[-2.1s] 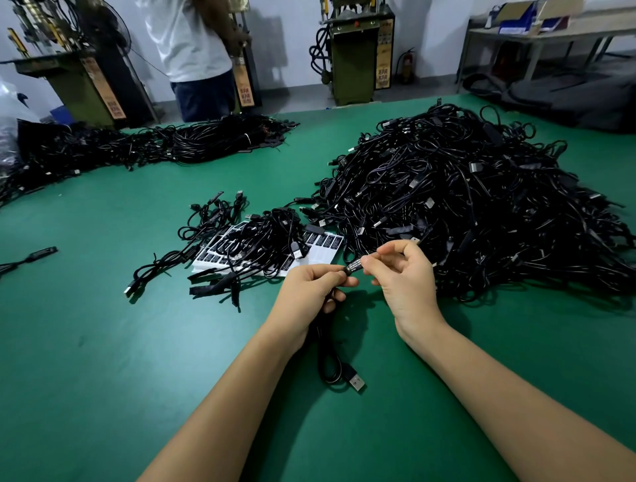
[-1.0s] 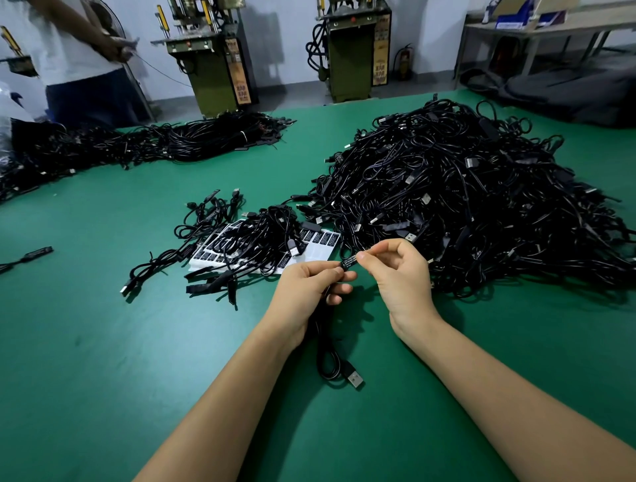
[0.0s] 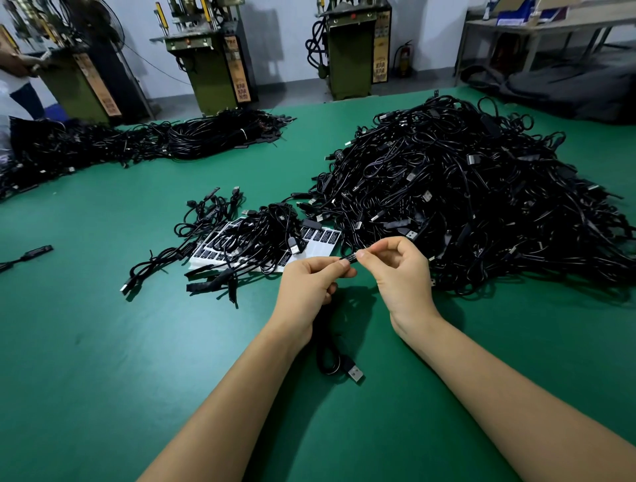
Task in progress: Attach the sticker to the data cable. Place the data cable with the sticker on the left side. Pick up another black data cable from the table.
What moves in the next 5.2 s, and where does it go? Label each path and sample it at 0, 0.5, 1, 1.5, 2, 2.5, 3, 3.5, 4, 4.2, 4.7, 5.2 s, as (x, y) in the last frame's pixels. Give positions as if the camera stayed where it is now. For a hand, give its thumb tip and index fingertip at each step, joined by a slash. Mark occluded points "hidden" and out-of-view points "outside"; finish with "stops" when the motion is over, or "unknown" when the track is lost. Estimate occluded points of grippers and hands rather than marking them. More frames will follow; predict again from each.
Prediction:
black bundled USB data cable: (327, 340) (327, 341) (326, 340) (327, 342) (326, 341) (284, 293) hidden hidden hidden hidden hidden hidden
left hand: (345, 262)/(349, 266) (345, 262)/(352, 267) (341, 260)/(352, 270) (345, 257)/(348, 273) (345, 254)/(344, 278) (264, 221)/(268, 223) (169, 151)/(165, 148) (268, 255)/(272, 244) (303, 273)/(312, 270) (304, 273)/(312, 270) (313, 271)/(318, 264) (315, 259)/(318, 253)
right hand: (358, 251)/(370, 250) (357, 257)/(369, 252) (345, 256)/(350, 248) (355, 256)/(353, 256) (355, 258)/(355, 256) (379, 239)/(366, 243) (413, 230)/(397, 242) (396, 237)/(397, 237) (355, 253)/(372, 251) (361, 251)/(372, 251) (351, 255)/(367, 250) (365, 224)/(373, 237)

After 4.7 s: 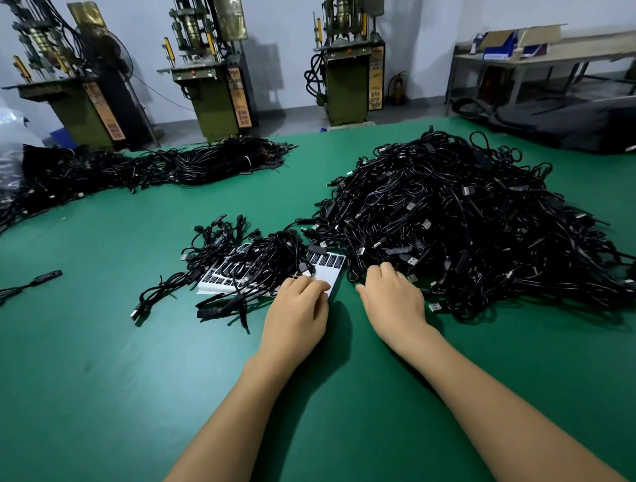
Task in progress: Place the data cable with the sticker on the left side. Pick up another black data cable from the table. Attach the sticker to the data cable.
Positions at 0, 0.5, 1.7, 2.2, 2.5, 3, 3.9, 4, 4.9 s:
black bundled USB data cable: hidden (369, 258) (339, 290) (348, 307) (353, 311) (337, 316) (292, 349) (283, 349) (281, 357)
left hand: (319, 296)/(323, 290) (321, 285)/(325, 278) (335, 292)/(340, 283) (354, 295)/(341, 290) (359, 292)/(349, 286) (347, 295)/(350, 292) (312, 276)/(318, 286) (301, 272)/(308, 283) (304, 302)/(304, 298)
right hand: (355, 281)/(371, 275) (369, 252)/(378, 264) (357, 265)/(353, 277) (346, 265)/(349, 265) (339, 272)/(338, 262) (346, 255)/(341, 266) (328, 274)/(328, 277) (337, 272)/(333, 274) (309, 269)/(298, 275)

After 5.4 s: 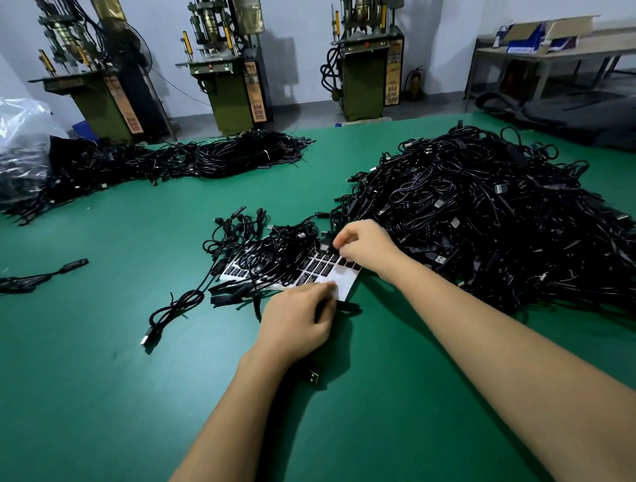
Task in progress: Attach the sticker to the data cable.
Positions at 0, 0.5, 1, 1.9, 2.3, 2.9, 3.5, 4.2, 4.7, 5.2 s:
black bundled USB data cable: (303, 358) (305, 359) (305, 359) (303, 360) (303, 360) (333, 363) stops
small black printed sticker: hidden hidden hidden hidden hidden (390, 267) (371, 280) stops
left hand: (332, 302)/(334, 295) (334, 301)/(336, 295) (332, 301)/(335, 295) (332, 299)/(337, 294) (332, 298)/(339, 289) (349, 286)/(362, 289) (358, 289)/(366, 290) (357, 292)/(365, 291) (357, 293)/(365, 292) (366, 284)/(368, 304)
right hand: (349, 249)/(331, 244) (337, 257)/(320, 247) (342, 266)/(336, 269) (338, 262)/(333, 267) (332, 255)/(325, 250) (394, 260)/(408, 252) (377, 271)/(392, 263) (374, 275)/(386, 268) stops

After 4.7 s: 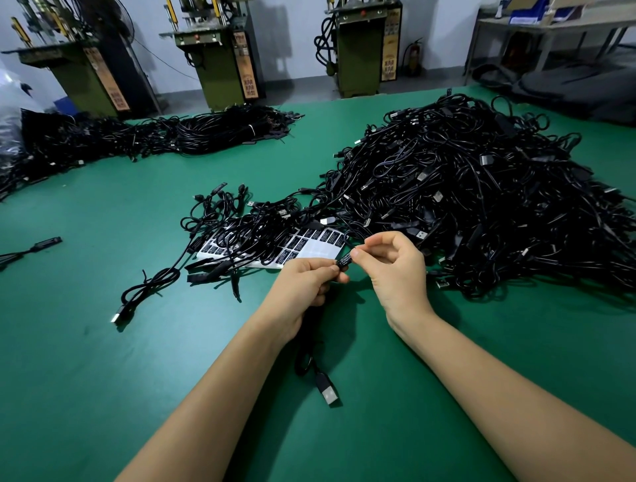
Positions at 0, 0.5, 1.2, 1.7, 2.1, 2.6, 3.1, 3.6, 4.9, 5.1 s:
left hand: (335, 269)/(344, 268) (344, 260)/(345, 280) (331, 264)/(345, 268) (333, 266)/(347, 272) (333, 266)/(345, 270) (333, 265)/(344, 272) (339, 259)/(348, 275) (339, 258)/(340, 281) (346, 254)/(348, 272) (342, 253)/(348, 271)

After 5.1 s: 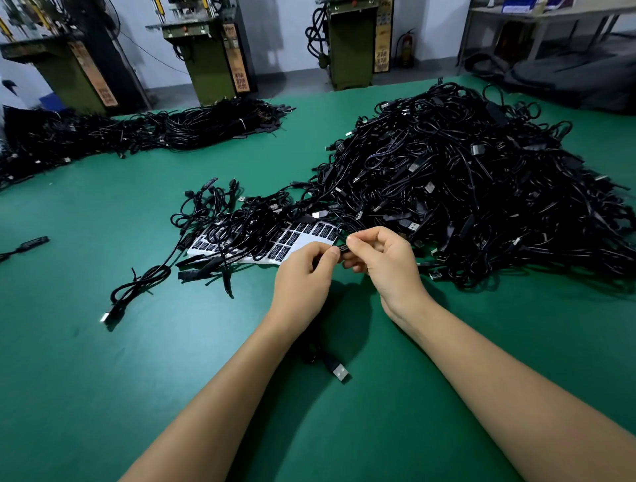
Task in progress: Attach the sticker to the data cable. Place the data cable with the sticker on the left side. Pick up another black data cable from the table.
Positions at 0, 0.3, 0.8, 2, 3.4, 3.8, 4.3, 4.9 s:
black bundled USB data cable: (312, 336) (306, 333) (308, 336) (128, 233) (139, 240) stops
black bundled USB data cable: hidden hidden hidden hidden (391, 225) (370, 211) (358, 265) (342, 310)
left hand: (334, 247)/(340, 265) (325, 242)/(333, 264) (338, 251)/(332, 268) (137, 153)/(135, 174) (307, 261)/(311, 258) (303, 252)/(304, 241) (300, 226)/(321, 228) (328, 252)/(339, 263)
right hand: (349, 239)/(349, 241) (351, 233)/(344, 234) (342, 240)/(343, 241) (367, 230)/(360, 235) (403, 219)/(400, 213) (391, 163)/(383, 174) (390, 157)/(377, 176) (340, 235)/(339, 246)

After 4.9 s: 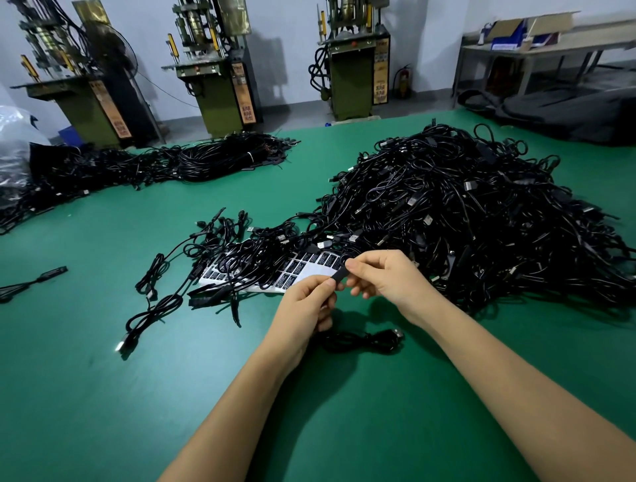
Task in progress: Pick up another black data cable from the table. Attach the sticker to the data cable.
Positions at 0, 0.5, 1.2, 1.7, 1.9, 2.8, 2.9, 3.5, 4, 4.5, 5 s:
black bundled USB data cable: (348, 338) (320, 332) (324, 335) (322, 335) (322, 335) (322, 335) (323, 335) (324, 335) (324, 334) (326, 341) (341, 343)
small black printed sticker: hidden hidden hidden hidden hidden hidden hidden hidden hidden (351, 257) (347, 270)
left hand: (334, 282)/(344, 292) (288, 285)/(288, 290) (291, 302)/(291, 310) (293, 297)/(292, 303) (293, 295)/(291, 303) (294, 295)/(291, 301) (293, 294)/(291, 301) (294, 296)/(292, 305) (294, 294)/(291, 300) (300, 279)/(306, 286) (327, 288)/(340, 284)
right hand: (344, 265)/(344, 276) (357, 266)/(352, 269) (310, 261)/(300, 259) (317, 261)/(304, 257) (317, 262)/(303, 257) (310, 262)/(305, 257) (311, 261)/(308, 262) (314, 259)/(314, 266) (308, 256)/(298, 250) (361, 254)/(368, 247) (353, 263)/(363, 254)

